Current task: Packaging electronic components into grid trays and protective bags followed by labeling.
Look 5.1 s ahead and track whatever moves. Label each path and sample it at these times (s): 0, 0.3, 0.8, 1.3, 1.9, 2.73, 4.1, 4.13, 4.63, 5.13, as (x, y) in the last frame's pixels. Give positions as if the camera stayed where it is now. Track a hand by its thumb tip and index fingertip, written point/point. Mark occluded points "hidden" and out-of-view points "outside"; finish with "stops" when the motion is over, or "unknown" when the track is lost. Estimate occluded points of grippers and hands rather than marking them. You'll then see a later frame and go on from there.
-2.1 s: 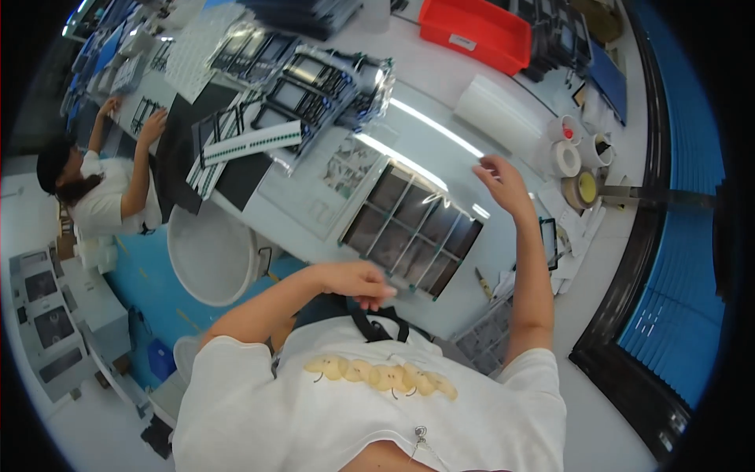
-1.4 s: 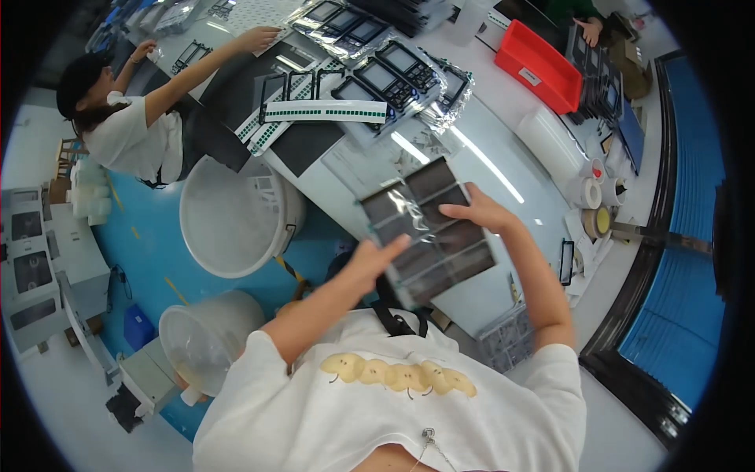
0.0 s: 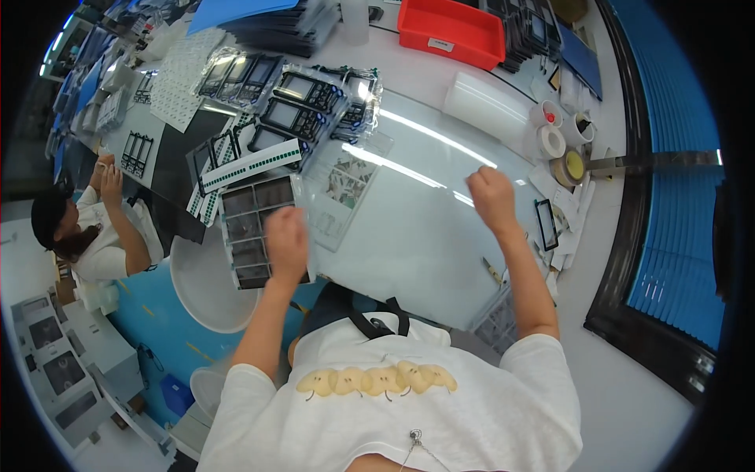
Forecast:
stack of dark grid trays: (262, 230) (262, 230) (262, 230) (262, 230) (281, 242) (441, 212) stops
clear plastic film sheet: (460, 189) (428, 223) (369, 311) hidden hidden hidden hidden hidden hidden (404, 281)
left hand: (305, 223)/(304, 211) (398, 223)/(402, 227) (366, 299)/(362, 304) (260, 268)/(259, 265) (257, 243)/(244, 233) (426, 201)/(399, 187) (393, 182)/(409, 189) (391, 184)/(407, 188) (388, 243)/(383, 201) (364, 312)/(381, 282)
right hand: (469, 182)/(478, 186) (428, 258)/(431, 258) (384, 333)/(384, 328) (348, 265)/(356, 252) (312, 255)/(339, 220) (468, 229)/(476, 210) (479, 244)/(468, 229) (480, 244)/(468, 229) (435, 266)/(478, 241) (419, 292)/(429, 289)

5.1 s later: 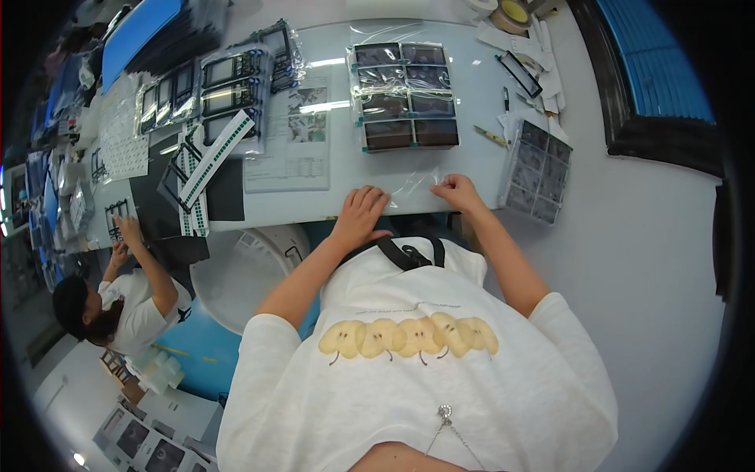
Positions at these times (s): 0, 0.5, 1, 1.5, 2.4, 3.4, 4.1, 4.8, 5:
clear plastic film sheet: (410, 186) (426, 175) (407, 175) (432, 185) (432, 190) (401, 97) (407, 175) (397, 100) (402, 96)
left hand: (387, 235)/(387, 196) (387, 180)/(390, 166) (367, 183)/(375, 168) (385, 181)/(390, 163) (399, 212)/(396, 202) (370, 106)/(366, 107) (368, 173)/(371, 169) (357, 101)/(342, 96) (353, 87)/(340, 84)
right hand: (431, 190)/(440, 184) (469, 160)/(457, 171) (442, 180)/(440, 167) (452, 164)/(450, 164) (455, 186)/(461, 178) (445, 104)/(449, 103) (467, 178)/(468, 174) (439, 102)/(447, 94) (446, 86)/(453, 79)

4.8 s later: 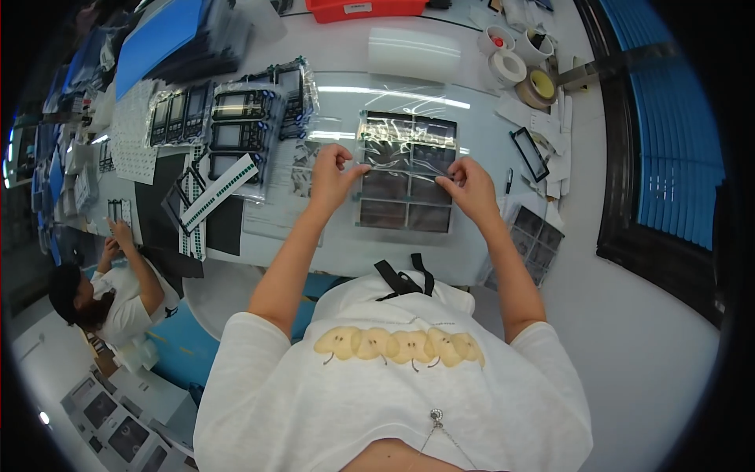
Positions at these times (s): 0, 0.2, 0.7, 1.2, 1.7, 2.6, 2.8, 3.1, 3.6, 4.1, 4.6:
roll of clear plastic film: (414, 54) (414, 54) (414, 54) (412, 48) (432, 211) (396, 285) (394, 284) (396, 287) stops
yellow utility knife: (483, 219) (483, 219) (483, 219) (483, 219) (483, 219) (483, 219) (483, 219) (481, 201) (377, 260) (374, 255) (459, 250)
left hand: (361, 166)/(348, 157) (360, 152)/(348, 143) (371, 156)/(349, 134) (393, 169)/(406, 147) (393, 160)/(398, 143) (371, 273)/(374, 270) (369, 273)/(370, 270) (372, 272)/(372, 273) (380, 282)/(385, 271) (383, 276)/(387, 270) (380, 280)/(385, 276)
right hand: (442, 181)/(452, 172) (452, 164)/(463, 153) (462, 131)/(461, 132) (441, 31)/(438, 39) (487, 196)/(461, 194) (432, 271)/(421, 271) (465, 241)/(474, 239) (484, 206)/(489, 205) (387, 263)/(383, 259) (387, 261)/(387, 257) (407, 248)/(404, 240)

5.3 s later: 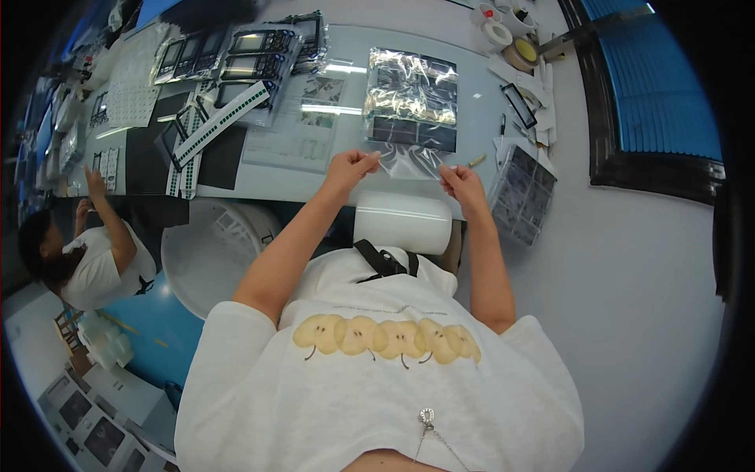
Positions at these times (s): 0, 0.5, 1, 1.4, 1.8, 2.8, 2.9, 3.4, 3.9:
stack of dark grid trays: (412, 100) (412, 100) (412, 100) (412, 100) (412, 100) (412, 100) (412, 100) (415, 98) (333, 154)
roll of clear plastic film: (402, 223) (402, 223) (402, 223) (402, 223) (408, 217) outside (473, 3) (467, 8) (467, 8)
clear plastic film sheet: (409, 156) (407, 163) (403, 162) (413, 100) (413, 100) (413, 100) (413, 100) (412, 94) (331, 142)
left hand: (378, 154)/(372, 164) (375, 161)/(370, 167) (370, 164)/(367, 159) (298, 163)/(299, 164) (377, 199)/(382, 215) (364, 199)/(351, 188) (365, 183)/(353, 173) (394, 102)/(365, 105) (302, 168)/(282, 167)
right hand: (443, 166)/(443, 177) (443, 171)/(440, 179) (429, 179)/(428, 177) (463, 190)/(457, 198) (435, 221)/(433, 208) (448, 7)/(460, 0) (451, 8)/outside (440, 100)/(451, 100) (342, 158)/(369, 139)

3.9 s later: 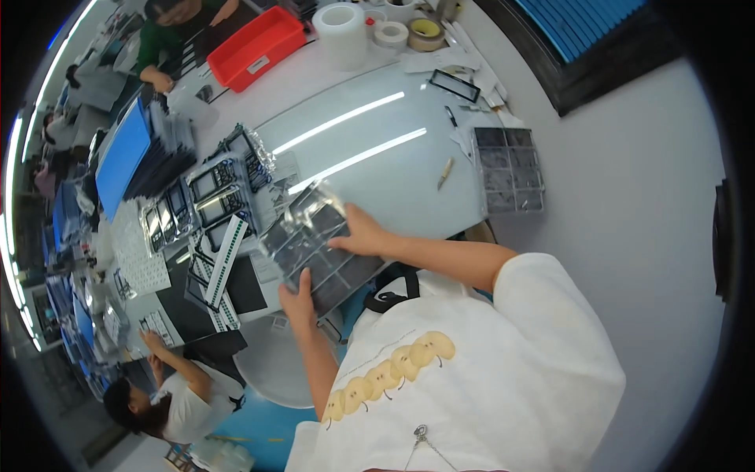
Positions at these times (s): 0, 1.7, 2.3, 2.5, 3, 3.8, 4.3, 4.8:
stack of dark grid trays: (321, 248) (288, 272) stops
stack of dark grid trays: (508, 170) (377, 189) (368, 202) stops
clear pen with black grip: (452, 119) (452, 119) (452, 119) (452, 119) (447, 130) (477, 218) (486, 132) (462, 98)
small white paper slip: hidden hidden (488, 97) (485, 92) (408, 172) (411, 127) stops
black pen cap: hidden hidden (447, 111) (447, 111) (448, 114) (429, 205) hidden hidden
left hand: (306, 269)/(292, 273) (339, 194)/(338, 196) (346, 213)/(333, 217) (360, 209)/(336, 197) (407, 176)/(401, 170) (421, 209)/(421, 203) (413, 148)/(411, 144) (418, 150)/(412, 128)
right hand: (331, 243)/(344, 211) (416, 175)/(414, 165) (490, 85)/(496, 86) (485, 82)/(491, 83) (440, 140)/(456, 140) (472, 216)/(477, 219) (474, 120)/(469, 121) (439, 84)/(435, 99)

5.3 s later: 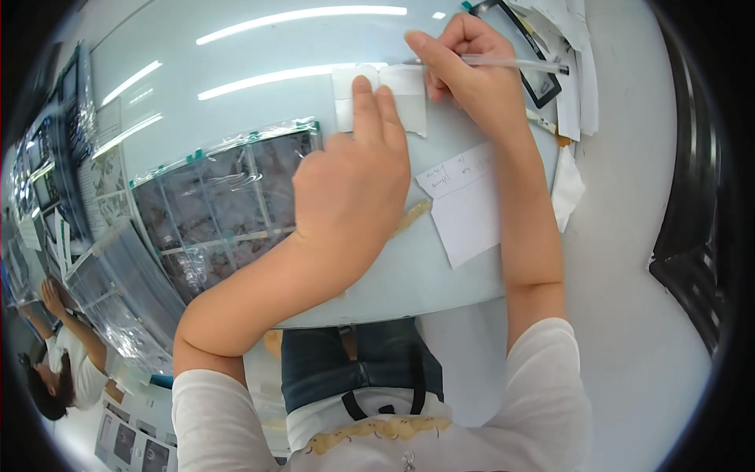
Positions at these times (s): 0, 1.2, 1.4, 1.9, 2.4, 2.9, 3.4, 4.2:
clear pen with black grip: (490, 63) (483, 65) (472, 57) (464, 55) (468, 52) (468, 53) (472, 54) (475, 49)
left hand: (364, 159)/(378, 101) (368, 161)/(387, 102) (363, 158)/(395, 97) (365, 159)/(394, 96) (370, 158)/(391, 96) (372, 156)/(390, 96) (363, 158)/(393, 95) (363, 157)/(396, 91)
right hand: (412, 42)/(443, 58) (404, 42)/(441, 62) (396, 43)/(434, 63) (391, 45)/(428, 65) (395, 43)/(428, 62) (395, 46)/(424, 62) (404, 46)/(434, 62) (407, 37)/(434, 56)

